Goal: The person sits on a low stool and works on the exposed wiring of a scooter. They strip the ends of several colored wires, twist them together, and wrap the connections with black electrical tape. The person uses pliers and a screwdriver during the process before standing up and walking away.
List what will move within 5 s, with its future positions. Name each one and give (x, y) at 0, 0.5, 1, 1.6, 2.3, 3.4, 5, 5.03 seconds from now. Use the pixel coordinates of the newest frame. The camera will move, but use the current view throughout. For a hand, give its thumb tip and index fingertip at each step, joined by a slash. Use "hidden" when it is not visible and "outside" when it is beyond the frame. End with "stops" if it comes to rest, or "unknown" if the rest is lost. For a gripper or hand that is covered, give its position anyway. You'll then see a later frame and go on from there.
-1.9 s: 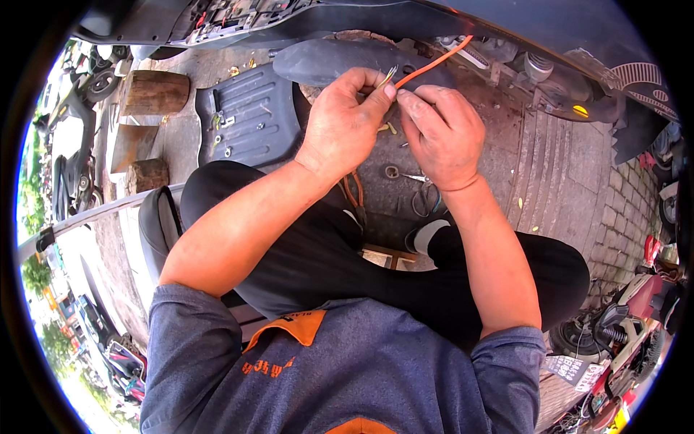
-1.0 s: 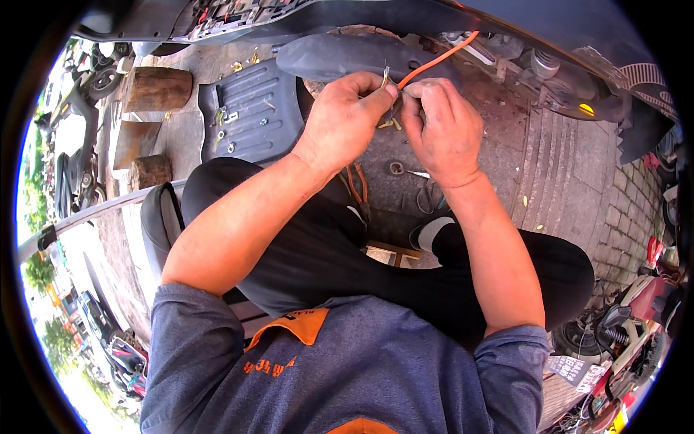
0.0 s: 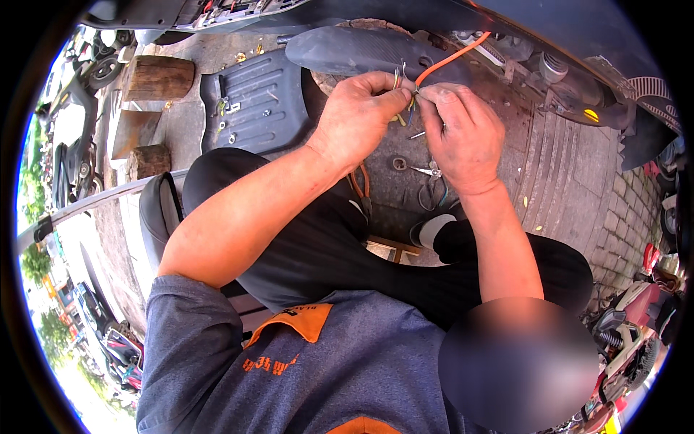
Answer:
orange sheathed cable: (450, 59) (450, 58) (453, 58) (456, 56) (457, 57) (459, 55) (464, 52) (464, 53)
colored wire bundle with connector: (397, 82) (404, 83) (412, 88) (412, 87) (414, 86) (402, 75) (421, 42) (425, 43)
left hand: (410, 91)/(414, 95) (413, 98)/(415, 96) (414, 99)/(412, 91) (413, 100)/(413, 93) (414, 99)/(415, 93) (409, 86)/(409, 92) (431, 56)/(431, 56) (432, 58)/(432, 56)
right hand: (424, 101)/(431, 95) (427, 101)/(428, 103) (426, 101)/(429, 105) (426, 102)/(435, 101) (428, 100)/(434, 103) (431, 92)/(428, 87) (422, 84)/(425, 81) (425, 83)/(427, 80)

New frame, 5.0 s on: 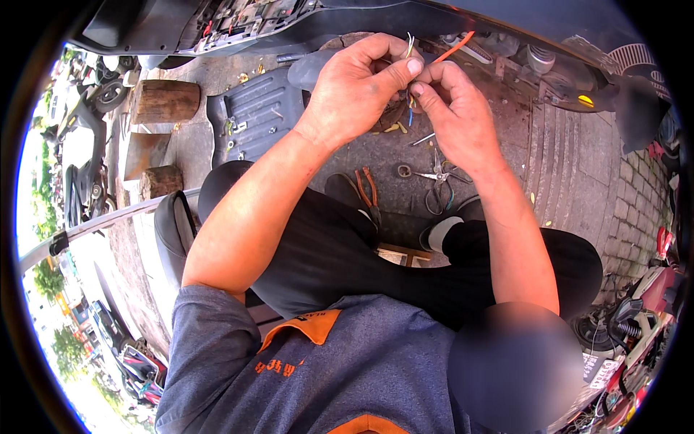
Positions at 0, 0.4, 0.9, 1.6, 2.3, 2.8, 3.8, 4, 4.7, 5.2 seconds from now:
colored wire bundle with connector: (409, 51) (419, 63) (408, 68) (412, 74) (404, 74) (389, 57) (374, 63) stops
roll of black electrical tape: (404, 170) (404, 170) (404, 170) (404, 170) (404, 170) (402, 170) (424, 149) (459, 112) (457, 139) (458, 154)
left hand: (416, 64)/(417, 63) (421, 77)/(420, 71) (407, 76)/(399, 74) (412, 82)/(403, 86) (413, 83)/(402, 85) (396, 67)/(391, 73) (345, 44)/(343, 45) (435, 147)/(429, 126) (449, 166)/(448, 155) (441, 177)/(438, 166)
right hand: (414, 89)/(417, 87) (423, 80)/(429, 76) (422, 79)/(416, 79) (420, 84)/(420, 84) (411, 89)/(416, 90) (406, 166)/(411, 161) (440, 174)/(448, 163) (455, 154)/(468, 143) (455, 175)/(461, 164) (474, 168)/(479, 159)

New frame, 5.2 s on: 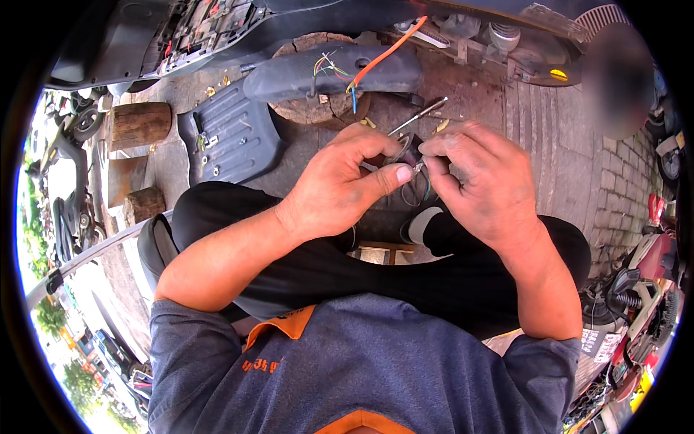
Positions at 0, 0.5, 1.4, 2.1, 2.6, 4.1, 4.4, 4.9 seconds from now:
roll of black electrical tape: (408, 151) (402, 158) (407, 161) (413, 172) (399, 172) (390, 181) (381, 184) (354, 223)
left hand: (401, 175)/(398, 162) (393, 185)/(392, 167) (398, 180)/(398, 169) (406, 180)/(398, 187) (410, 186)/(394, 178) (395, 189)/(365, 199) (395, 206)/(364, 203) (343, 201)/(322, 198)
right hand: (435, 161)/(438, 152) (436, 174)/(441, 167) (434, 171)/(442, 162) (439, 159)/(435, 157) (432, 169)/(433, 157) (441, 162)/(410, 168) (408, 195)/(412, 191) (400, 259)/(408, 252)

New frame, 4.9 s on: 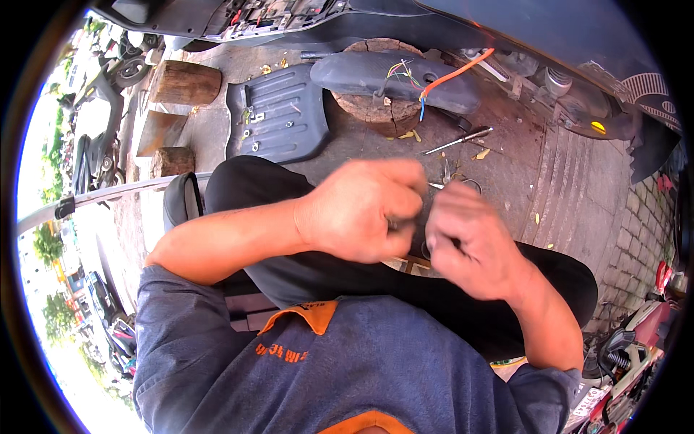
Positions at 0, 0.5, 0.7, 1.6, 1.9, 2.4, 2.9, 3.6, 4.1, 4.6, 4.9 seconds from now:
orange sheathed cable: (453, 74) (453, 74) (453, 74) (453, 74) (462, 72) (458, 76) (472, 66) (462, 72) stops
colored wire bundle with connector: (395, 71) (395, 71) (395, 71) (404, 80) (408, 102) (409, 91) (412, 85) (417, 88) (417, 90) (413, 84) (412, 78)
roll of black electrical tape: (401, 220) (347, 108) (355, 107) hidden hidden hidden hidden hidden hidden hidden hidden
strip of black tape: (426, 222) (453, 211) (451, 206) (446, 128) (426, 136) (418, 144) (431, 99) (433, 104) (434, 104) (433, 102) (431, 95)
left hand: (391, 199)/(372, 191) (348, 123)/(346, 107) (352, 125)/(353, 107) (407, 96)/(398, 98) (414, 113)/(412, 121) (418, 100)/(416, 110) (424, 99)/(422, 107) (425, 104)/(422, 102) (426, 104)/(421, 101) (424, 98)/(423, 106) (421, 90)/(423, 99)
right hand: (437, 262)/(445, 257) (457, 220)/(467, 219) (455, 216)/(465, 216) (447, 142)/(451, 136) (431, 146)/(435, 140) (424, 152)/(427, 141) (434, 93)/(437, 95) (434, 102)/(437, 102) (436, 103)/(438, 105) (440, 103)/(438, 103) (443, 100)/(441, 100)

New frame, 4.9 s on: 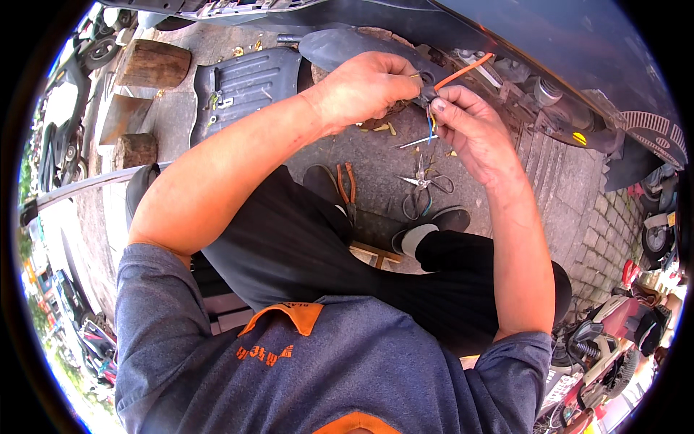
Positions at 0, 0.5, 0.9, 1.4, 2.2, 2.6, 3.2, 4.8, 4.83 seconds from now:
orange sheathed cable: (460, 73) (473, 67) (464, 68) (478, 64) (482, 61) (481, 58) (469, 61) (449, 67) (449, 67)
colored wire bundle with connector: (413, 76) (401, 64) (403, 61) (408, 62) (412, 59) (387, 92) (389, 82) (386, 98) (387, 99)
strip of black tape: (426, 94) (431, 81) (414, 90) (422, 79) (424, 79) (419, 81) (412, 80) hidden hidden
left hand: (418, 88)/(417, 97) (398, 77)/(398, 69) (416, 71)/(408, 78) (413, 75)/(405, 73) (421, 70)/(411, 75) (420, 67)/(420, 77) (409, 64)/(411, 72) (408, 75)/(406, 70) (409, 74)/(406, 67)
right hand: (439, 101)/(435, 100) (434, 84)/(435, 83) (420, 97)/(426, 93) (429, 89)/(430, 81) (432, 89)/(433, 84) (425, 90)/(433, 83) (419, 83)/(421, 81) (416, 91)/(424, 88) (416, 90)/(424, 87)

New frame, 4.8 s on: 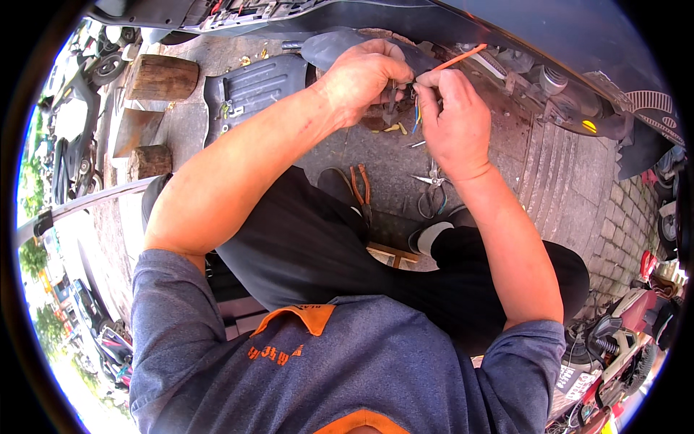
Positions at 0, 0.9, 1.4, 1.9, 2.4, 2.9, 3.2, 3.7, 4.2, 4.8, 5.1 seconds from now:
orange sheathed cable: (450, 62) (466, 58) (467, 58) (463, 59) stops
colored wire bundle with connector: (391, 98) (400, 90) (391, 85) (383, 92) (388, 59) (395, 71) (389, 91) (390, 63) (391, 73) (403, 109) (394, 105)
left hand: (410, 72)/(407, 65) (406, 75)/(418, 49) (402, 80)/(415, 59) (396, 71)/(410, 75) (405, 81)/(410, 74) (404, 84)/(410, 68) (403, 78)/(411, 77) (406, 79)/(400, 69) (403, 82)/(397, 73) (404, 82)/(408, 92) (403, 80)/(407, 93)

